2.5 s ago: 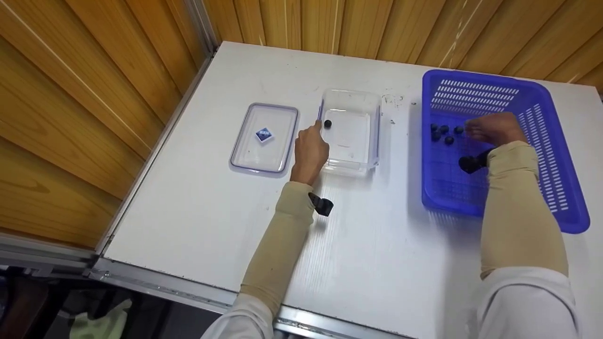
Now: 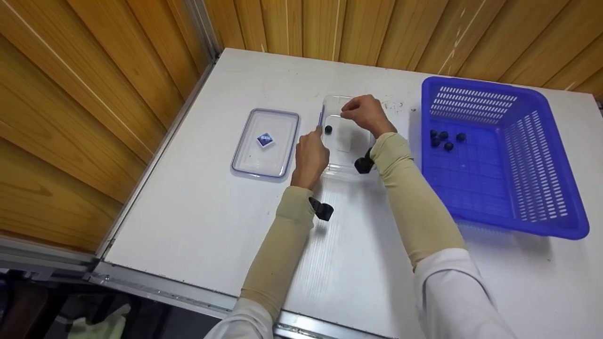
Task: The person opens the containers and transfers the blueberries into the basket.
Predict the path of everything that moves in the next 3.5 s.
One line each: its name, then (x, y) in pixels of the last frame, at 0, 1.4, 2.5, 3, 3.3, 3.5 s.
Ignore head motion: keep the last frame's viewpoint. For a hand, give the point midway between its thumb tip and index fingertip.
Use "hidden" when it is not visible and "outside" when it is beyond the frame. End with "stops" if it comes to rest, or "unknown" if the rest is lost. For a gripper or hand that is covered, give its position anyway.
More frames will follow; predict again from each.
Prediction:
dark blueberry: (328, 129) (326, 130) (332, 120) (344, 108) (356, 102) (364, 98)
right hand: (347, 115) (335, 131) (340, 121) (352, 109) (364, 104) (372, 100)

